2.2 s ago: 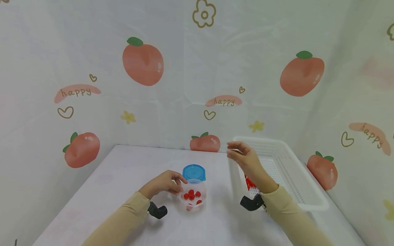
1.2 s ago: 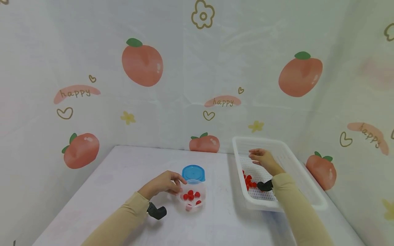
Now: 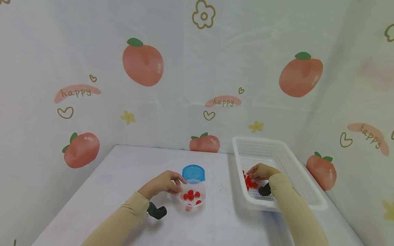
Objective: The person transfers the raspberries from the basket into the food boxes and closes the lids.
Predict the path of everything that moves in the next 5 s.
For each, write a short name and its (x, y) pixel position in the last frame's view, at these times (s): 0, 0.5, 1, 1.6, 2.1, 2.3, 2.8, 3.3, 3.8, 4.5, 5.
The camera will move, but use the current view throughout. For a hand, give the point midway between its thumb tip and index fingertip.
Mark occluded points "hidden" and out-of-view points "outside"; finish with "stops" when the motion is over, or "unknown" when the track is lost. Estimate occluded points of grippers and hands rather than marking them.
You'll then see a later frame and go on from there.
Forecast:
red raspberry: (249, 177) (250, 176) (252, 161) (250, 143) (236, 144) (230, 149) (211, 171) (203, 188) (202, 192) (194, 204) (194, 204)
right hand: (249, 179) (250, 178) (250, 163) (247, 144) (233, 147) (227, 152) (207, 173) (199, 190) (198, 194) stops

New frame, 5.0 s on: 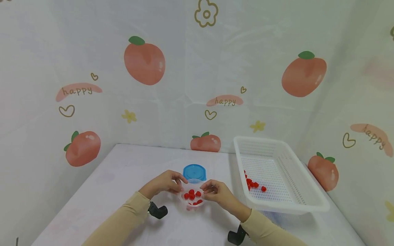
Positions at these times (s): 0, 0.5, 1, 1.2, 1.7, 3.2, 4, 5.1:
red raspberry: (263, 189) (263, 189) (263, 189) (263, 189) (263, 189) (263, 189) (260, 175) (241, 144)
right hand: (199, 194) (202, 185) (231, 148) (245, 139) (256, 150) (264, 191) (260, 178) (240, 147)

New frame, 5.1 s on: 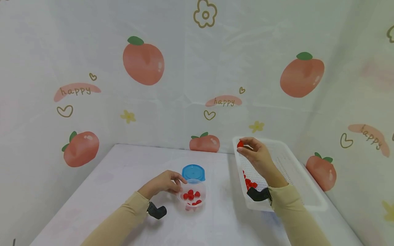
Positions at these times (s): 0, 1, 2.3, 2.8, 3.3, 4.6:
red raspberry: (240, 144) (206, 183) (202, 191) (202, 192) (188, 200) (188, 200)
right hand: (239, 147) (202, 185) (198, 193) (198, 193) (199, 193) (232, 149)

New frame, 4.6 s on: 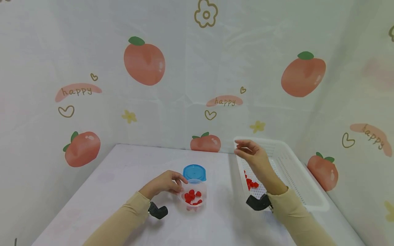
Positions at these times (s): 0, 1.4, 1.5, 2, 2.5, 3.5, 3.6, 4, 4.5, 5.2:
red raspberry: (256, 185) (256, 185) (256, 185) (256, 185) (257, 184) (257, 139) (255, 139) (241, 144) (218, 162) (205, 185)
right hand: (233, 149) (255, 184) (255, 186) (255, 187) (256, 186) (255, 141) (253, 141) (237, 146) (213, 164) (201, 187)

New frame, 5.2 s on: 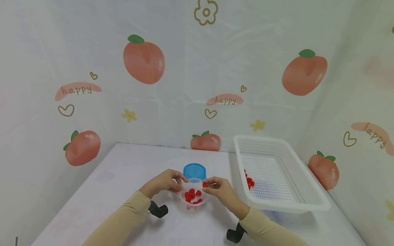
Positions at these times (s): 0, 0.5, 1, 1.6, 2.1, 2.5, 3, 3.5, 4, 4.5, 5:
red raspberry: (205, 184) (204, 185) (203, 186) (198, 196) stops
right hand: (201, 186) (200, 188) (200, 188) (200, 189) (200, 187) (209, 168) (245, 137) (250, 152) (248, 168) (248, 182) (249, 183)

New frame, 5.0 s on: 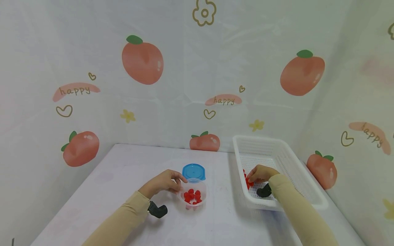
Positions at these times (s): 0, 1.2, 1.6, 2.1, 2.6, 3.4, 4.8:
red raspberry: (248, 180) (253, 146) (253, 136) (235, 140) (215, 164) (205, 188) (195, 200)
right hand: (247, 183) (251, 148) (252, 138) (235, 141) (212, 164) (202, 188) (201, 191)

